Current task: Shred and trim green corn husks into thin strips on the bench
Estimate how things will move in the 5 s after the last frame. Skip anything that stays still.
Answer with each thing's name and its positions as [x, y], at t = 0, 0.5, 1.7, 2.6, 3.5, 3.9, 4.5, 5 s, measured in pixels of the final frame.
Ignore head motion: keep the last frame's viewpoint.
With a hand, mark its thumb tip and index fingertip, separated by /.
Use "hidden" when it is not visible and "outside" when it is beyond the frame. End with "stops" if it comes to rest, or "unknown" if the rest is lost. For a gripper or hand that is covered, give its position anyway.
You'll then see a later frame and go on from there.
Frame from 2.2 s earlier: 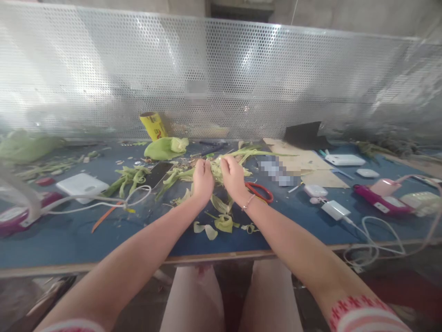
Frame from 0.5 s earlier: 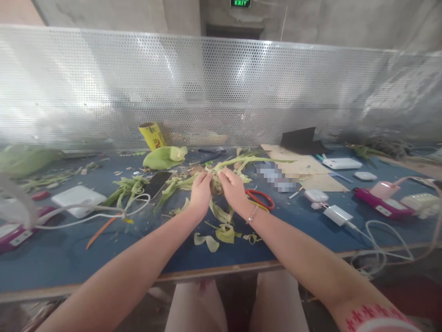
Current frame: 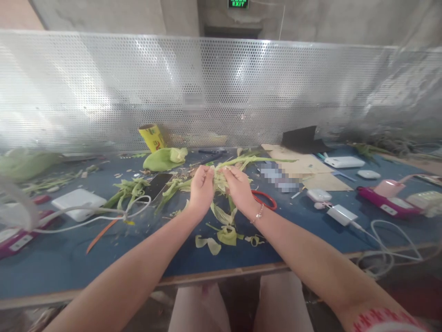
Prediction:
left hand: [213, 168]/[214, 176] [214, 174]/[215, 178] [207, 164]/[203, 168] unknown
right hand: [224, 168]/[218, 174] [229, 166]/[222, 171] [224, 171]/[227, 172] [222, 175]/[226, 177] [228, 169]/[233, 172] [227, 171]/[232, 173] [222, 173]/[229, 176] [224, 176]/[224, 178]

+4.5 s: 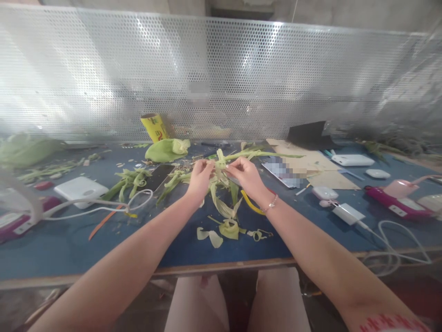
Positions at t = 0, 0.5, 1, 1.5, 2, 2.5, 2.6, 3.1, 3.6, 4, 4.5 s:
left hand: [215, 160]/[212, 166] [221, 162]/[215, 166] [217, 160]/[210, 176] [218, 163]/[214, 175] [213, 159]/[210, 166] [228, 172]/[223, 176] [228, 172]/[223, 175] [231, 176]/[226, 174] [220, 159]/[222, 172] [225, 167]/[224, 169] [218, 165]/[216, 174]
right hand: [226, 166]/[232, 170] [227, 169]/[227, 171] [227, 168]/[228, 172] [229, 164]/[231, 168] [233, 161]/[235, 164] [235, 160]/[238, 163] [235, 159]/[239, 162] [237, 157]/[242, 161] [233, 160]/[235, 162] [230, 159]/[232, 164] [226, 164]/[226, 170]

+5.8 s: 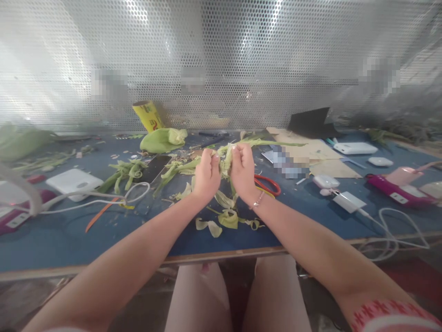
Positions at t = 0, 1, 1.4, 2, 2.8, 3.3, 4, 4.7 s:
right hand: [235, 147]/[234, 154] [226, 147]/[228, 161] [225, 149]/[229, 164] [233, 146]/[235, 158] [238, 144]/[236, 157] [235, 145]/[234, 157] [212, 171]/[214, 163] [214, 173]/[216, 166]

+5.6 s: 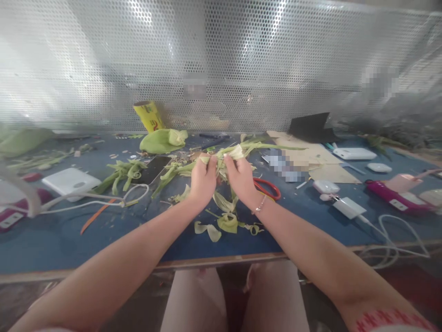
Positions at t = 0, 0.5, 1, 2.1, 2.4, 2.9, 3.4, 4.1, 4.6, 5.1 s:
small pale corn husk piece: [227, 158] [223, 161] [226, 164] [222, 161] [222, 162] [220, 163] [220, 164] [214, 160] [212, 159] [218, 160]
right hand: [226, 155]/[229, 167] [230, 153]/[227, 158] [233, 149]/[235, 159] [225, 155]/[231, 160] [228, 155]/[230, 155] [225, 165]/[222, 153] [221, 166]/[224, 147] [216, 173]/[217, 156] [222, 165]/[219, 166] [221, 160]/[225, 162]

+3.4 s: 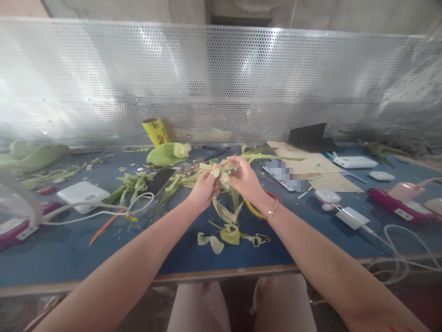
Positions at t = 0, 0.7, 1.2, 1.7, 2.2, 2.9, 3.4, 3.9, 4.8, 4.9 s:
left hand: [220, 165]/[223, 172] [216, 168]/[215, 170] [220, 168]/[215, 176] [222, 174]/[215, 181] [227, 175]/[225, 182] [230, 173]/[226, 178] [222, 169]/[219, 173] [217, 173]/[213, 177] [226, 171]/[222, 177] [226, 171]/[224, 176]
right hand: [223, 177]/[226, 160] [219, 184]/[219, 168] [224, 177]/[221, 178] [224, 172]/[227, 173] [225, 173]/[227, 175] [228, 170]/[231, 162] [227, 172]/[227, 173] [226, 174]/[226, 174] [227, 171]/[229, 172] [228, 170]/[230, 171]

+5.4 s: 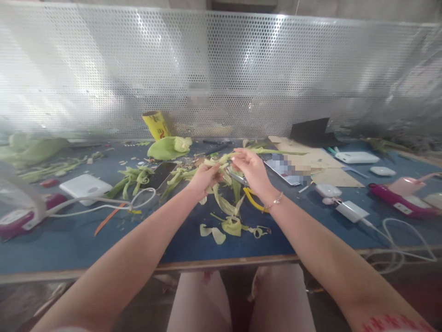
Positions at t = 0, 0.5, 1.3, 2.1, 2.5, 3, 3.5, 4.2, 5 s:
small pale corn husk piece: [220, 162] [217, 165] [197, 149] [179, 151] [189, 158] hidden hidden hidden hidden
green folded husk leaf: [236, 190] [236, 190] [236, 190] [236, 190] [237, 188] [253, 165] [264, 152] [249, 148] [249, 148]
long curved pale husk strip: [226, 205] [226, 205] [226, 205] [226, 205] [226, 205] [237, 185] [239, 179] [232, 209] [232, 209]
left hand: [224, 164]/[223, 166] [227, 168]/[226, 170] [202, 151]/[203, 156] [187, 153]/[183, 157] [196, 160]/[190, 160] [197, 164]/[195, 157] [201, 183]/[203, 186] [193, 173]/[199, 168] [208, 171]/[213, 169]
right hand: [233, 159]/[232, 156] [223, 171]/[224, 165] [240, 151]/[239, 153] [245, 179]/[238, 180] [244, 183]/[232, 178] [247, 157]/[240, 156] [265, 145]/[262, 134] [238, 171]/[226, 169] [226, 169]/[224, 167]

